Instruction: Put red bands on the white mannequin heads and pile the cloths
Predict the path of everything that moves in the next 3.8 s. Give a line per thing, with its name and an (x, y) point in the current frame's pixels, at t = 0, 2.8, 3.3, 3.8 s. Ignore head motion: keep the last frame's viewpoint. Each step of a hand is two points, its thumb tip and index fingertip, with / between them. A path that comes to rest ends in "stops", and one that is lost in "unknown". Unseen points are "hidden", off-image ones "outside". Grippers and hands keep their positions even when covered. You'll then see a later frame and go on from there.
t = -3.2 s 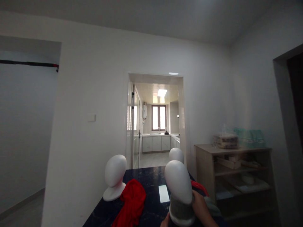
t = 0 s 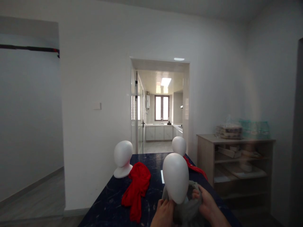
white mannequin head: (176, 180) (193, 182) stops
gray cloth: (186, 206) (164, 191) (145, 182) (143, 176)
left hand: outside/(177, 205) (159, 208)/(158, 197) (143, 171)/(145, 172) (146, 176)/(140, 169)
right hand: (192, 182)/(197, 191) (189, 194)/(197, 186) stops

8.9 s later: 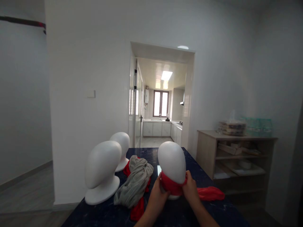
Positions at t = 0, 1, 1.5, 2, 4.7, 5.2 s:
red cloth band: (174, 187) (174, 187) (173, 186) (174, 186) hidden (143, 185)
right hand: (183, 179)/(182, 177) (182, 179)/(181, 177) (182, 179)/(181, 177) (181, 179)/(181, 177) (197, 189)/(194, 189) (196, 190)/(192, 188)

